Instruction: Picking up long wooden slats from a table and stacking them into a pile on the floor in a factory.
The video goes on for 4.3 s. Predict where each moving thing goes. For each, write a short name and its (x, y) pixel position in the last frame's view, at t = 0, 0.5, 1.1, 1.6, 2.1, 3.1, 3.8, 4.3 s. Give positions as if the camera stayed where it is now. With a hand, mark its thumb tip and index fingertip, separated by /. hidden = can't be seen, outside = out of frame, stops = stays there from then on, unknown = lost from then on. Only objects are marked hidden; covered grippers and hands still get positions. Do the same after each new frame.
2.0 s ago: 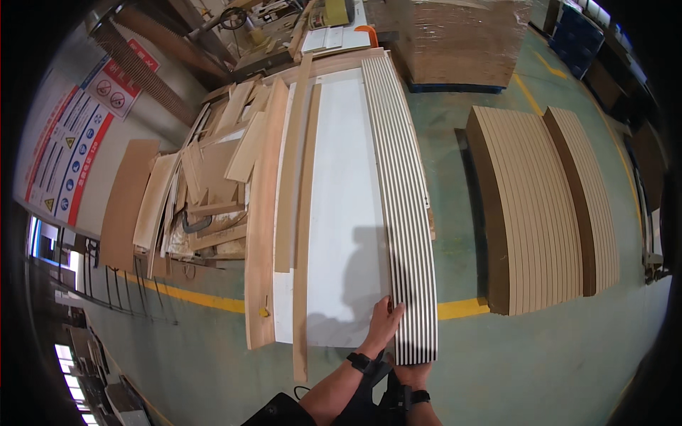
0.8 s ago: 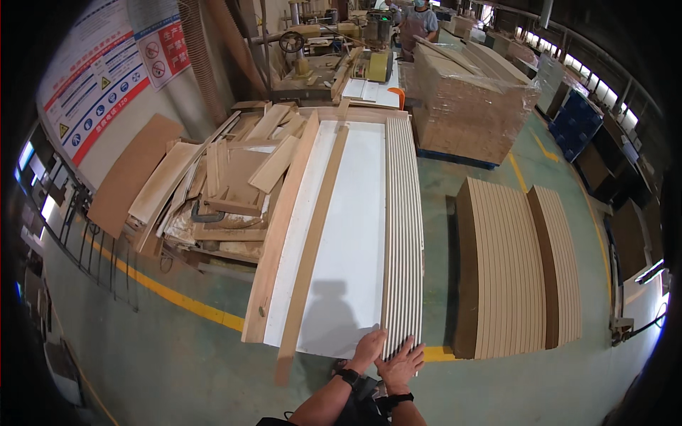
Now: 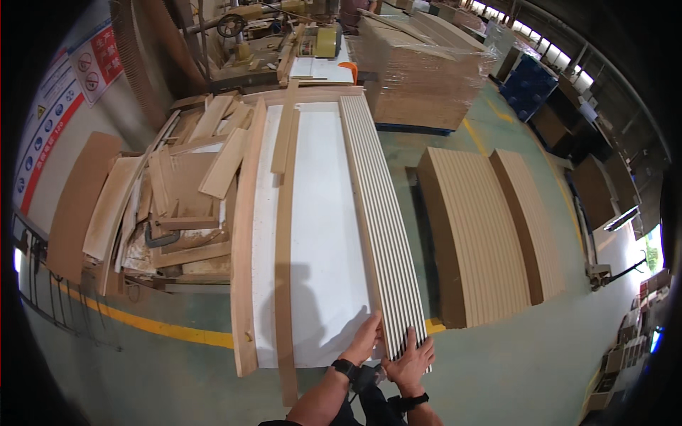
bundle of long wooden slats: (382, 211) (398, 252) (487, 286) (546, 296) (533, 247) (525, 245) (526, 250) (528, 256)
left hand: (381, 314)/(390, 317) (381, 285)/(414, 280) (470, 318)/(479, 307) (535, 314)/(538, 317) (533, 253)/(533, 259) (527, 239)/(524, 245) (522, 233)/(513, 237) (531, 258)/(523, 261)
right hand: (390, 359)/(417, 331) outside/(456, 395) outside/(499, 417) (533, 415)/(537, 394) (544, 329)/(541, 316) (544, 310)/(533, 312) (539, 305)/(531, 307) (535, 309)/(524, 309)

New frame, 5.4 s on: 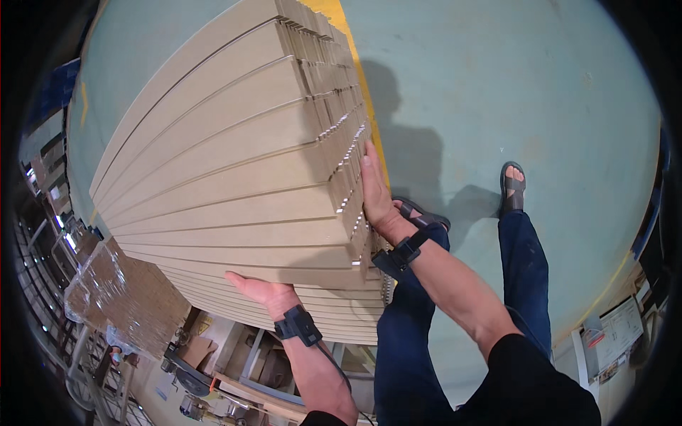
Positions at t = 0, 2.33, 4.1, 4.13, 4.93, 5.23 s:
left hand: (226, 274)/(236, 247) (527, 377)/(528, 371) (410, 411)/(411, 404) (409, 411)/(409, 404) (411, 410)/(412, 400) (409, 403)/(410, 404)
right hand: (367, 154)/(371, 140) (442, 341)/(443, 333) (429, 425)/(429, 419) (429, 425)/(430, 419) (410, 412)/(416, 405) (412, 405)/(415, 402)

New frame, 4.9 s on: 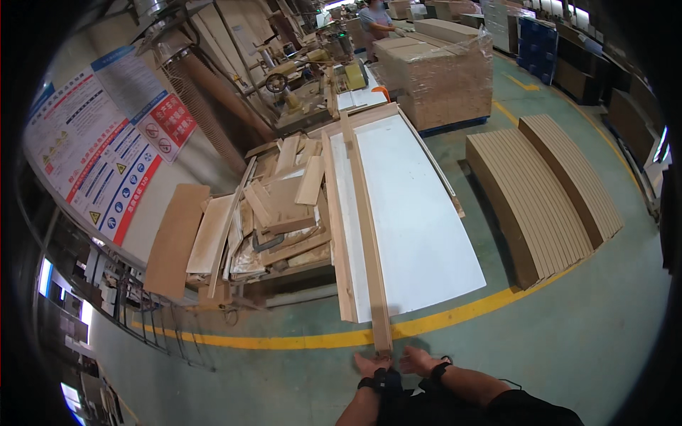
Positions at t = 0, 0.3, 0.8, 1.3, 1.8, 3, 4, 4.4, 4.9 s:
left hand: (356, 354)/(379, 351) (363, 350)/(379, 349) (353, 331)/(374, 327) (357, 335)/(372, 336) (330, 394)/(333, 397) (349, 377)/(350, 384) (347, 345)/(360, 347) (353, 344)/(378, 341) (345, 330)/(364, 327)
right hand: (410, 346)/(406, 353) (428, 342)/(423, 347) (455, 350)/(451, 352) (466, 344)/(463, 346) (455, 334)/(451, 334) (460, 338)/(456, 339) (447, 331)/(441, 335) (407, 343)/(403, 349) (434, 339)/(423, 343)

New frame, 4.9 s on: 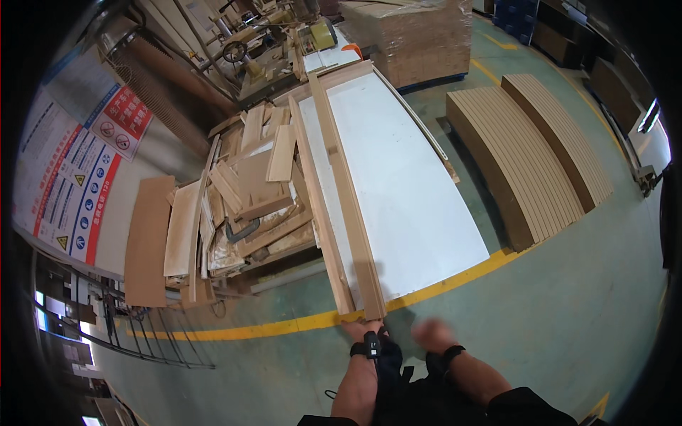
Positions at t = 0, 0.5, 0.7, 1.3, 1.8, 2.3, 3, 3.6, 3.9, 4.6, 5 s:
left hand: (341, 318)/(360, 310) (326, 372)/(339, 369) (326, 371)/(339, 367) (327, 351)/(346, 345) (356, 317)/(377, 308) (350, 317)/(370, 308) (349, 314)/(366, 306) (357, 318)/(370, 312) (355, 328)/(369, 322) (368, 378)/(357, 376) (336, 340)/(354, 333)
right hand: (437, 316)/(426, 321) (437, 300)/(429, 305) (420, 305)/(408, 312) (416, 309)/(404, 315) (395, 299)/(383, 305) (391, 291)/(384, 300) (381, 302)/(382, 299) (378, 308)/(393, 296) (392, 306)/(395, 301) (505, 316)/(504, 318) (472, 308)/(469, 309)

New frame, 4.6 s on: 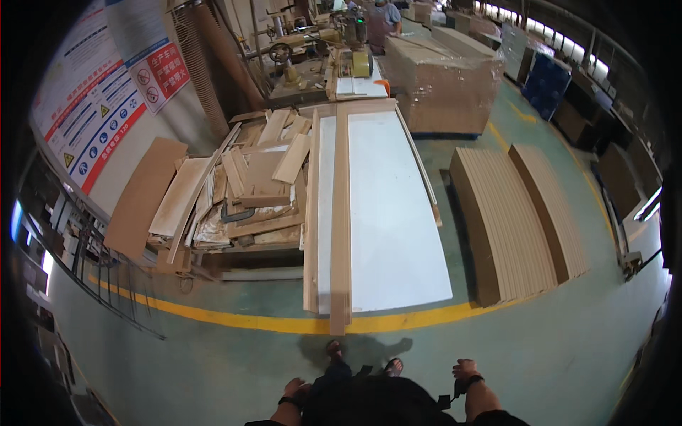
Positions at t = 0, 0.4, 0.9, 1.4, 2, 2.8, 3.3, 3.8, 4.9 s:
left hand: (312, 385)/(302, 382) (293, 337)/(310, 337) (300, 318)/(326, 314) (304, 318)/(319, 319) (291, 363)/(299, 365) (300, 349)/(315, 349) (317, 325)/(332, 324) (327, 313)/(335, 315) (376, 312)/(370, 306)
right hand: (458, 360)/(457, 362) (427, 343)/(424, 344) (428, 363)/(425, 366) (441, 378)/(437, 380) (437, 372)/(434, 372) (438, 363)/(435, 365) (372, 326)/(362, 333) (370, 306)/(362, 309) (383, 344)/(384, 326)

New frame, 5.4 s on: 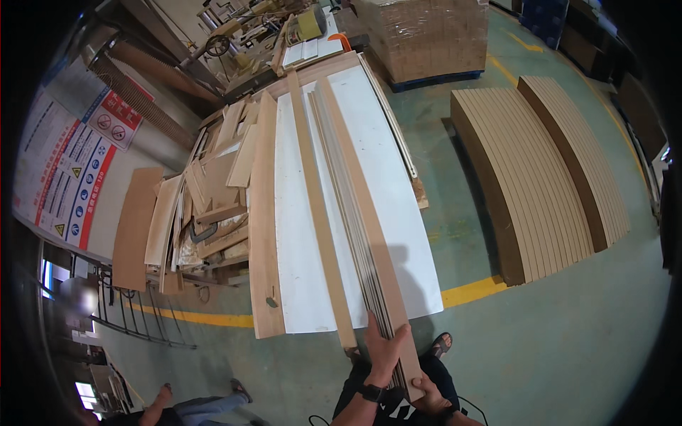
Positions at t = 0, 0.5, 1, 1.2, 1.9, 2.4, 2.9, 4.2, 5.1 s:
bundle of long wooden slats: (360, 218) (391, 187) (393, 179) (393, 179) (393, 179) (394, 177) (397, 196) (395, 165) (412, 206)
single long wooden slat: (317, 202) (317, 202) (317, 202) (309, 199) (302, 206) (307, 202) (302, 204) stops
left hand: (409, 327)/(378, 312) (435, 283)/(395, 269) (374, 303)/(349, 289) (314, 335)/(300, 327) (307, 340)/(324, 341) (321, 335)/(341, 340) (396, 277)/(406, 287) (391, 282)/(398, 288) (380, 204)/(413, 185)
right hand: (417, 383)/(401, 366) (444, 331)/(415, 333) (376, 345)/(365, 343) (337, 336)/(339, 336) (349, 331)/(342, 335) (431, 332)/(427, 326) (468, 317)/(451, 311) (415, 327)/(444, 296) outside/(498, 402)

